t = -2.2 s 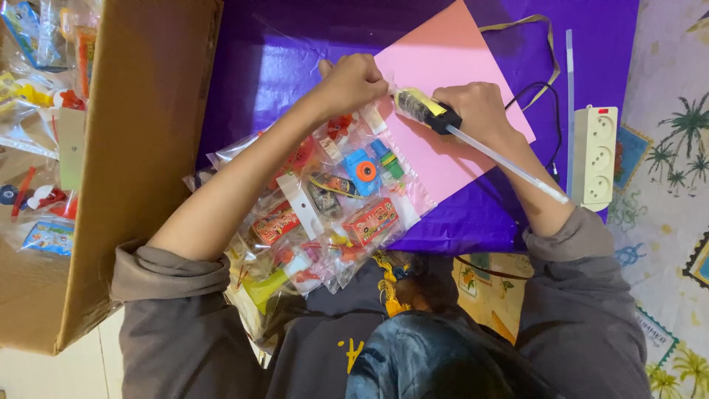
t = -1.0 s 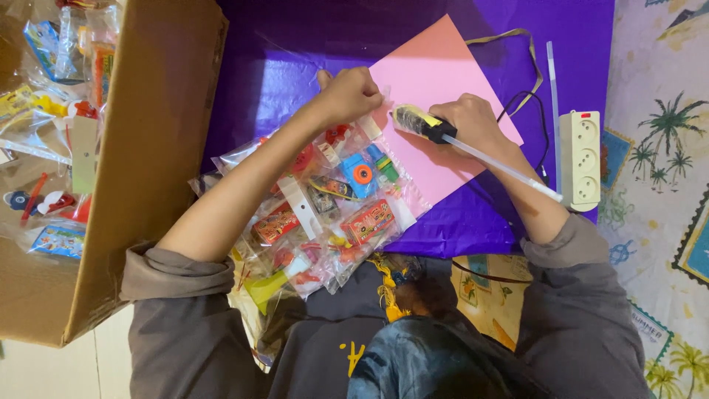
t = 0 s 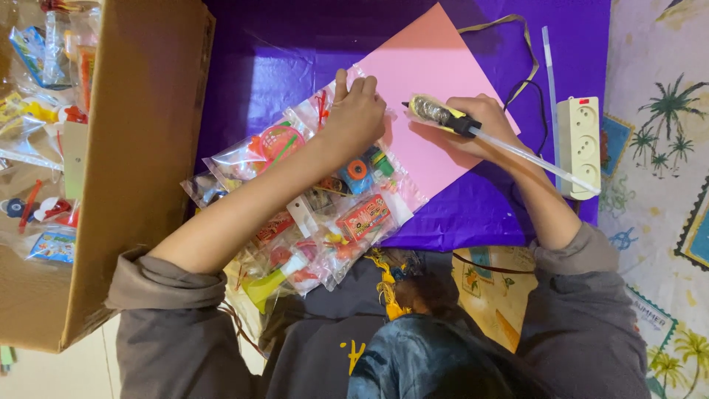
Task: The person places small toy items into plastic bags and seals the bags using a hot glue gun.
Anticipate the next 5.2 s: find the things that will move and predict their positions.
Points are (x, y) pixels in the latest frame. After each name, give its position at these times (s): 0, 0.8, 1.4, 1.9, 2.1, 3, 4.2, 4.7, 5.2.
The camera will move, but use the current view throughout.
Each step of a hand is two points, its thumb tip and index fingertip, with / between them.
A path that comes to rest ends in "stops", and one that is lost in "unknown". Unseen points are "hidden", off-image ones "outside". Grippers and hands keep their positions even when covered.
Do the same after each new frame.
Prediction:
hot glue gun: (442, 116) (445, 122) (431, 121) (418, 112) (418, 112) (421, 115) (424, 119) (425, 119) (436, 117)
left hand: (371, 109)/(371, 108) (382, 114)/(381, 116) (358, 99)/(361, 109) (369, 94)/(363, 109) (369, 95)/(364, 110) (369, 94)/(366, 108) (372, 91)/(366, 109) (373, 92)/(368, 110) (378, 107)/(370, 115)
right hand: (416, 128)/(465, 131) (433, 135)/(444, 131) (432, 124)/(444, 129) (431, 121)/(434, 117) (431, 122)/(435, 118) (430, 125)/(446, 123) (442, 141)/(451, 127) (449, 136)/(454, 127) (453, 125)/(466, 132)

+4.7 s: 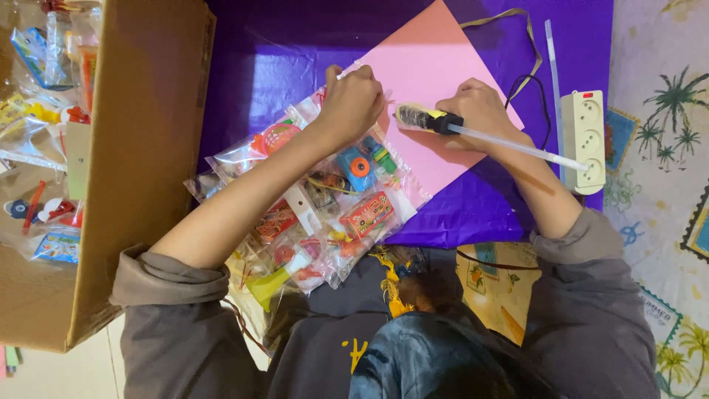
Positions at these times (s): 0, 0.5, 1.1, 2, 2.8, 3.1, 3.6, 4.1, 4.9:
hot glue gun: (428, 120) (439, 118) (450, 109) (452, 113) (436, 125) (430, 125) (429, 124) (433, 122) (462, 119)
left hand: (376, 93)/(370, 112) (380, 108)/(372, 116) (371, 112)/(378, 108) (367, 124)/(379, 118) (361, 112)/(372, 119) (380, 103)/(375, 116) (372, 108)/(372, 119) (372, 115)/(377, 123) (391, 126)/(387, 120)
right hand: (453, 137)/(458, 127) (457, 125)/(469, 133) (456, 124)/(473, 128) (457, 128)/(472, 132) (414, 137)/(460, 140) (430, 129)/(446, 136) (414, 129)/(455, 134) (426, 125)/(458, 141) (470, 139)/(473, 111)

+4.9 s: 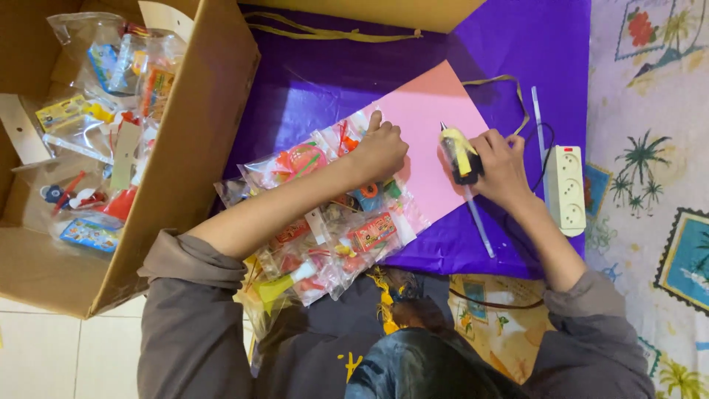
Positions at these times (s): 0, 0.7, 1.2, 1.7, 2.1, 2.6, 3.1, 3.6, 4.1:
hot glue gun: (461, 156) (457, 170) (464, 163) stops
left hand: (398, 156)/(395, 151) (397, 161)/(399, 157) (394, 161)/(395, 150) (391, 158)/(399, 137) (391, 152)/(392, 138) (387, 164)/(387, 150) (384, 145)/(384, 138) (391, 161)/(388, 134) (378, 134)/(378, 117)
right hand: (468, 173)/(471, 149) (481, 178)/(464, 144) (407, 183)/(403, 162) (409, 174)/(411, 160) (406, 169)/(398, 145) (393, 167)/(395, 152) (390, 166)/(396, 154) (397, 162)/(403, 154) (411, 164)/(414, 161)

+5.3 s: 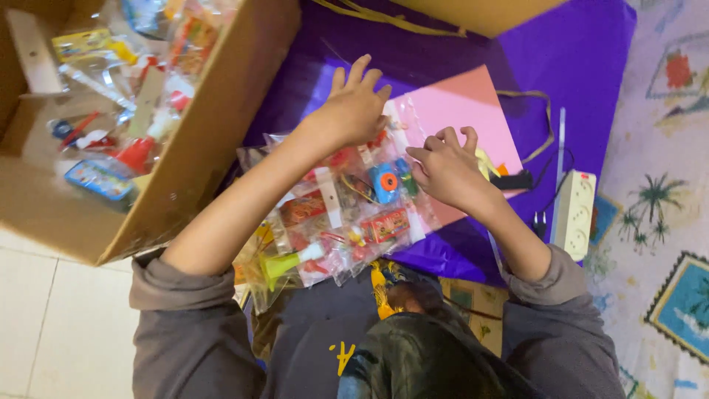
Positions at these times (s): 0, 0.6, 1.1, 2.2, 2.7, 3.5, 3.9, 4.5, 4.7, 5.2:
bagged red-rimmed toy skateboard: hidden hidden hidden (160, 85) (72, 113) (248, 185) (305, 187) (338, 230) (337, 238) (324, 243)
bagged green toy camera: hidden (188, 146) (188, 146) (188, 146) (90, 157) (162, 158) stops
open brown cardboard box: (131, 111) (131, 111) (133, 90) (165, 82) (157, 82) (125, 108) stops
left hand: (387, 117)/(385, 88) (113, 177)/(102, 148) (26, 243)/(105, 257) (30, 261)/(107, 263) (2, 242)/(91, 241) (265, 196)/(251, 181) (330, 198)/(294, 170) (322, 227)/(322, 219) (322, 234)/(323, 216) (316, 237)/(311, 227)
right hand: (416, 165)/(414, 159) (309, 120)/(291, 117) (158, 119)/(134, 120) (169, 124)/(179, 131) (72, 81)/(3, 88) (243, 193)/(260, 179) (327, 168)/(302, 132) (349, 205)/(349, 199) (349, 218)/(350, 213) (333, 225)/(339, 216)

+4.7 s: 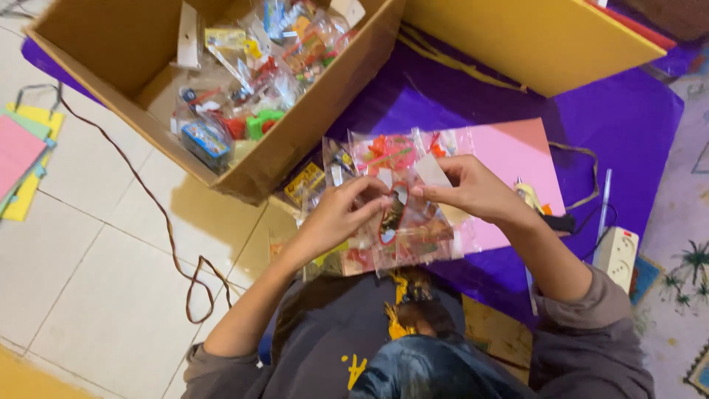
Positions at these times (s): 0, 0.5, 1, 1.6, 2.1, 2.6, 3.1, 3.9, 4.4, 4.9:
hot glue gun: (535, 208) (535, 208) (535, 208) (535, 208) (535, 208) (524, 212) (518, 204) (510, 200) (515, 187) (509, 186)
bagged red-rimmed toy skateboard: (399, 212) (385, 216) (413, 217) (453, 194) (471, 172) (466, 169) (463, 153) stops
left hand: (387, 204)/(391, 191) (380, 207)/(377, 199) (407, 203)/(410, 197) (442, 183)/(454, 155) (449, 207)/(483, 171) (457, 195)/(463, 162) (461, 167)/(459, 142) (442, 180)/(473, 160) stops
right hand: (414, 196)/(416, 192) (396, 202)/(403, 196) (418, 198)/(420, 193) (475, 201)/(489, 165) (489, 175)/(493, 146) (540, 234)/(535, 197) (534, 224)/(534, 195) (509, 214)/(516, 203) (497, 186)/(525, 197) (516, 192)/(519, 190)

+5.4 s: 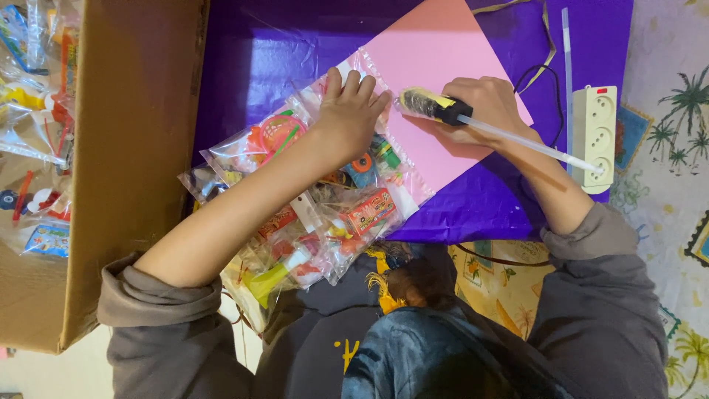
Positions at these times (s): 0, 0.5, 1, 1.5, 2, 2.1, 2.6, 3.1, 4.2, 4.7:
hot glue gun: (435, 107) (439, 109) (441, 111) (449, 110) (449, 115) (452, 111) (451, 117) (457, 131) (446, 119) (442, 114)
bagged red-rimmed toy skateboard: (362, 89) (363, 89) (364, 88) (369, 89) (367, 91) (347, 106) (347, 106) (347, 106) (366, 120) (368, 122)
left hand: (359, 136)/(389, 91) (354, 134)/(389, 92) (355, 134)/(391, 96) (358, 139)/(394, 96) (375, 126)/(380, 104) (399, 163)/(410, 141) outside (505, 379)/(512, 384) (368, 142)/(354, 94) (371, 146)/(358, 99)
right hand: (415, 121)/(460, 116) (418, 122)/(470, 119) (421, 124)/(471, 121) (449, 118)/(461, 121) (421, 126)/(476, 130) (455, 125)/(461, 118) (444, 124)/(458, 124) (431, 146)/(466, 146) (442, 135)/(453, 122) (432, 129)/(452, 119)

